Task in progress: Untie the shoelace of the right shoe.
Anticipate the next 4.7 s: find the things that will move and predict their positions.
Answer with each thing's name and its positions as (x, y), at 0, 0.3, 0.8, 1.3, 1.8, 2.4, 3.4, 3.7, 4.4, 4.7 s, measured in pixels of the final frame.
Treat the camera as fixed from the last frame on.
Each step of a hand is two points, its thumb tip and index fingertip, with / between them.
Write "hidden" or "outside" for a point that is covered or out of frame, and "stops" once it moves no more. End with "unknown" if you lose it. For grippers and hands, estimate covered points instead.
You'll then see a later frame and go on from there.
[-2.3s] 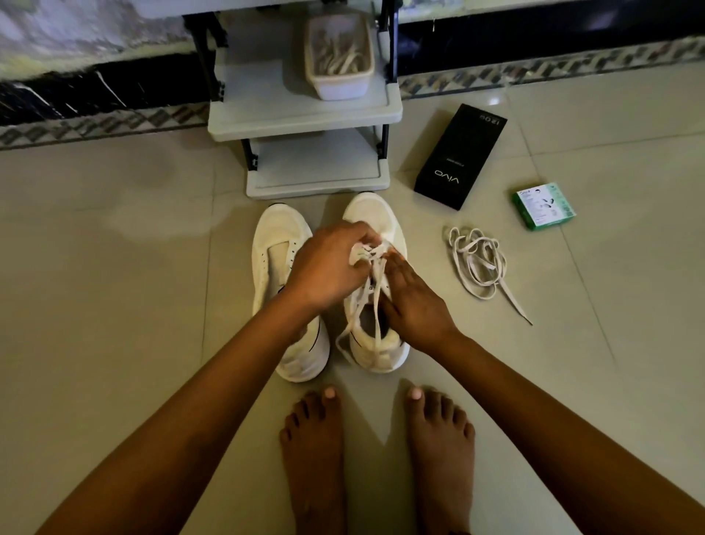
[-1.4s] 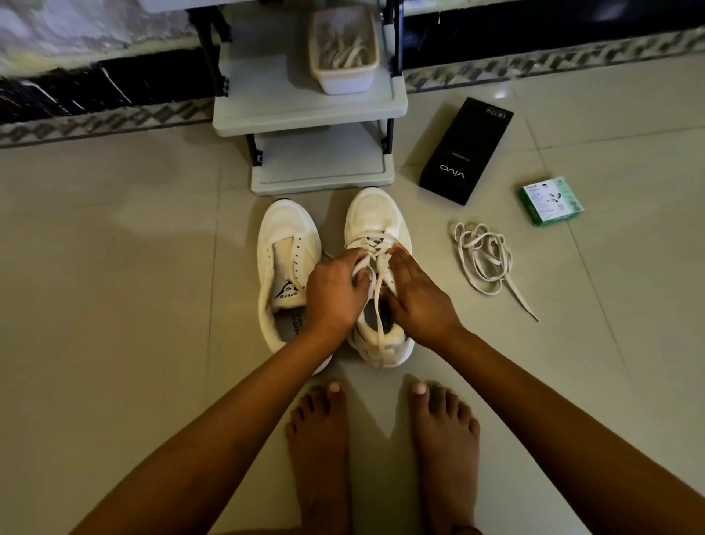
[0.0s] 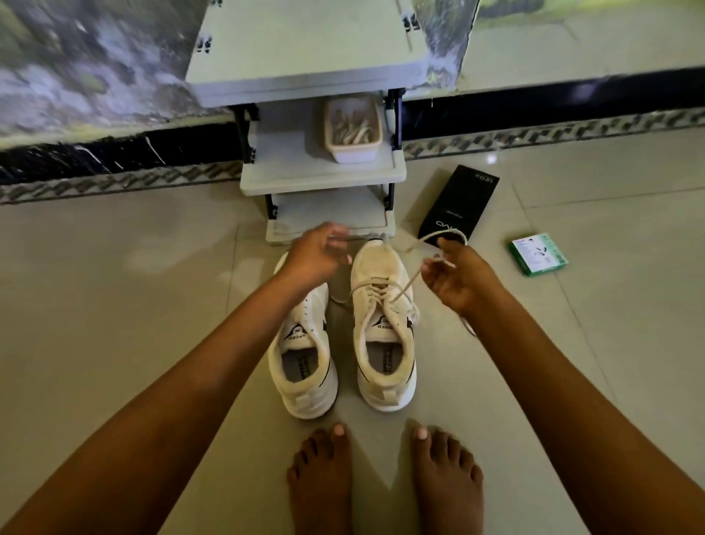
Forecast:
white shoelace: (394, 289) (385, 293) (376, 293) (376, 302) (374, 296) (373, 293) (369, 292) (375, 284) (374, 289) (379, 292)
left hand: (350, 259)/(350, 233) (377, 329)/(373, 290) (382, 328)/(372, 292) (390, 332)/(375, 305) (389, 333)/(373, 306) (389, 333)/(373, 307) (390, 330)/(379, 299) (391, 331)/(377, 302) (390, 330)/(376, 299) (389, 330)/(373, 307)
right hand: (436, 240)/(433, 246) (383, 308)/(392, 272) (375, 311)/(377, 291) (379, 313)/(381, 303) (378, 308)/(367, 295) (372, 291)/(369, 289) (380, 308)/(386, 295) (381, 271)/(371, 271) (375, 289)/(375, 292) (384, 310)/(388, 299)

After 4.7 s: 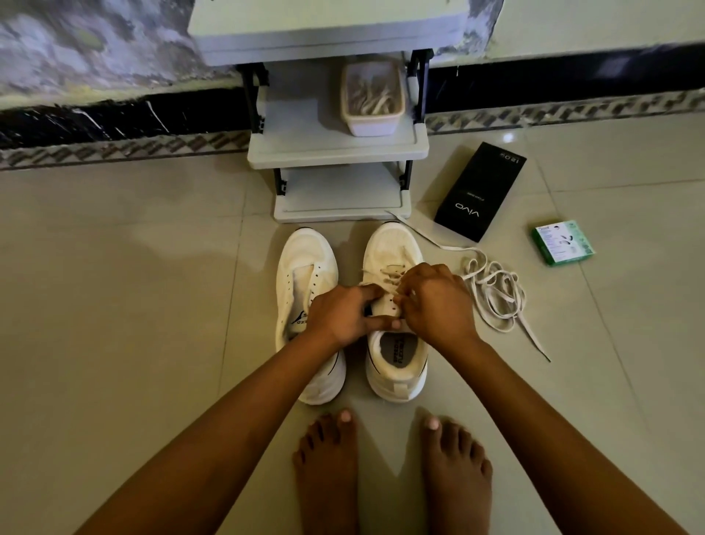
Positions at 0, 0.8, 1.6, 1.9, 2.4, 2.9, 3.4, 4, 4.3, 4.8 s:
white shoelace: (393, 278) (391, 278) (389, 280) (390, 276) (395, 279) (404, 272) (402, 279) (404, 284) (412, 269) (415, 279)
left hand: (402, 318)/(385, 293) (402, 317)/(388, 286) (403, 318)/(389, 286) (407, 321)/(387, 287) (375, 299)/(379, 294) (394, 289)/(397, 272) (391, 288)/(390, 279) (393, 290)/(393, 284) (416, 275)/(418, 266) (407, 274)/(411, 278)
right hand: (398, 297)/(402, 286) (394, 290)/(403, 285) (391, 286)/(391, 286) (396, 229)/(419, 188) (419, 297)/(415, 269) (390, 316)/(407, 275) (387, 321)/(408, 277) (380, 320)/(403, 276) (384, 317)/(406, 275) (381, 318)/(401, 279)

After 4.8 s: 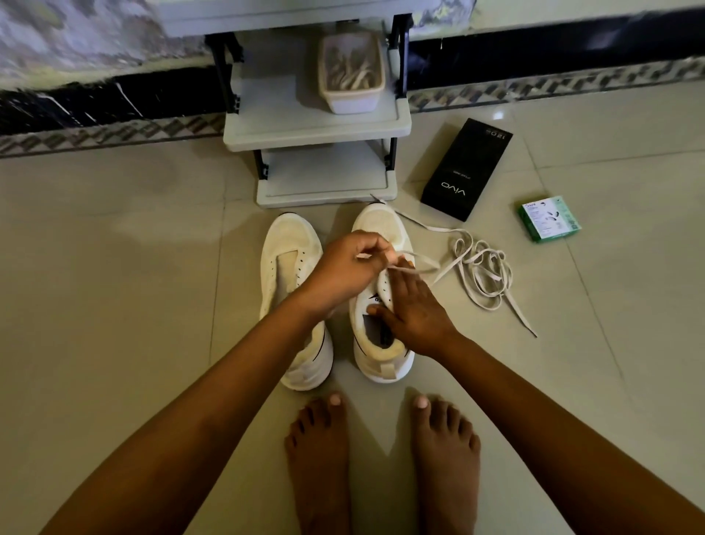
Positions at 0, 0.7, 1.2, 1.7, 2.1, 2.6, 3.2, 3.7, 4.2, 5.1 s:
white shoelace: (400, 259) (404, 259) (402, 264) (395, 270) (392, 266) (398, 268) (407, 261) (383, 258) (378, 255) (378, 254)
left hand: (391, 254)/(396, 259) (395, 252)/(399, 246) (391, 263)/(392, 263) (378, 274)/(379, 272) (376, 280)/(381, 261) (385, 273)/(392, 259) (406, 258)/(407, 255) (374, 261)/(364, 209) (380, 314)/(374, 261) (386, 312)/(375, 268)
right hand: (367, 301)/(387, 261) (370, 301)/(389, 258) (366, 302)/(388, 262) (369, 302)/(389, 259) (369, 303)/(387, 262) (364, 302)/(387, 261) (368, 301)/(387, 257) (371, 301)/(389, 257) (381, 278)/(382, 252) (382, 264)/(385, 252)

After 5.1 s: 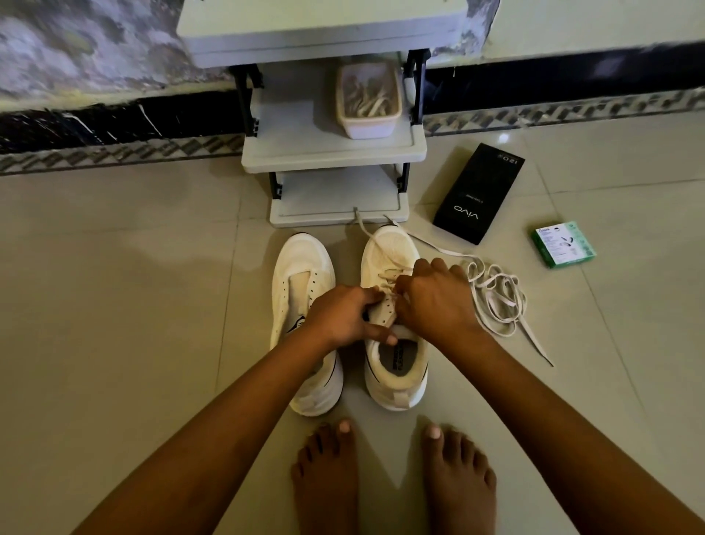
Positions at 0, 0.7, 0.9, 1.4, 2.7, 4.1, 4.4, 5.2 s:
right hand: (396, 288)/(398, 275) (390, 281)/(393, 277) (381, 282)/(380, 273) (379, 269)/(377, 266) (381, 261)/(382, 254) (395, 297)/(395, 285) (405, 303)/(408, 293) (403, 287)/(425, 232)

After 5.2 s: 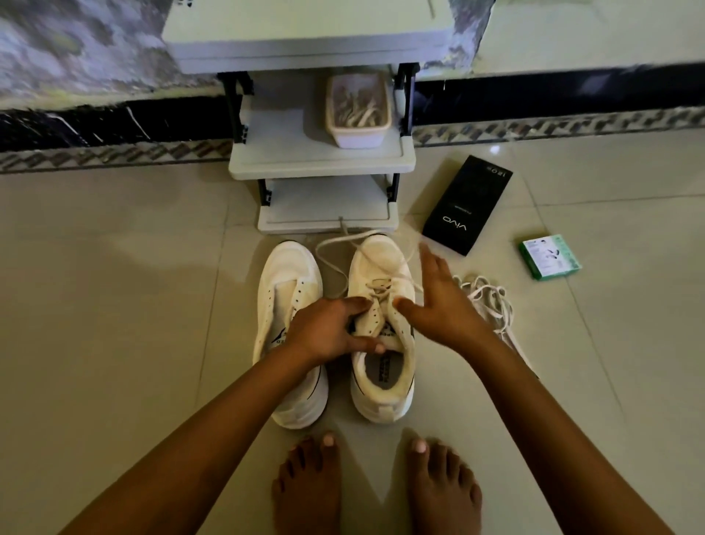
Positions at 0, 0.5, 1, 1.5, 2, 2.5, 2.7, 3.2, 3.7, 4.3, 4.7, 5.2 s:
white shoelace: (379, 280) (381, 291) (387, 277) (390, 285) (388, 289) (392, 284) (390, 291) (397, 289) (398, 280) (401, 280) (396, 290) (393, 287)
left hand: (386, 345)/(372, 295) (363, 315)/(366, 296) (384, 304)/(382, 280) (379, 308)/(386, 289) (380, 306)/(386, 293) (394, 291)/(393, 284) (372, 302)/(375, 293) (379, 305)/(381, 284) (402, 286)/(401, 262) (392, 280)/(396, 277) (371, 301)/(372, 297) (380, 311)/(385, 286)
right hand: (390, 297)/(413, 242) (392, 323)/(394, 290) (372, 330)/(394, 292) stops

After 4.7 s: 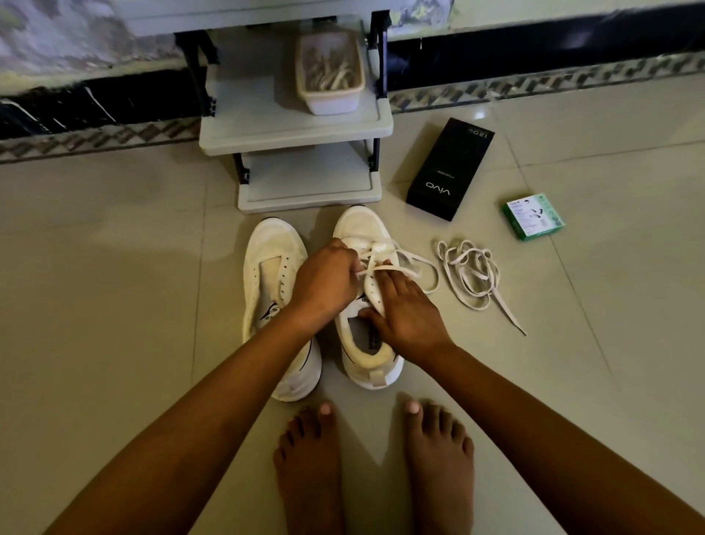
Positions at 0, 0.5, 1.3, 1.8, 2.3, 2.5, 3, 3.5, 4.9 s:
white shoelace: (381, 259) (378, 256) (378, 255) (377, 251) (378, 253) (376, 255) (377, 252) (371, 242) (355, 254)
left hand: (357, 271)/(358, 268) (366, 280)/(370, 256) (359, 271)/(361, 258) (369, 267)/(369, 261) (373, 265)/(371, 262) (370, 271)/(371, 262) (360, 269)/(361, 266) (370, 209)/(359, 182) (368, 316)/(350, 278)
right hand: (358, 305)/(377, 265) (360, 304)/(376, 261) (360, 304)/(375, 262) (360, 303)/(376, 263) (360, 303)/(376, 262) (361, 305)/(376, 265) (362, 303)/(375, 261) (360, 306)/(377, 260) (359, 256)/(355, 262)

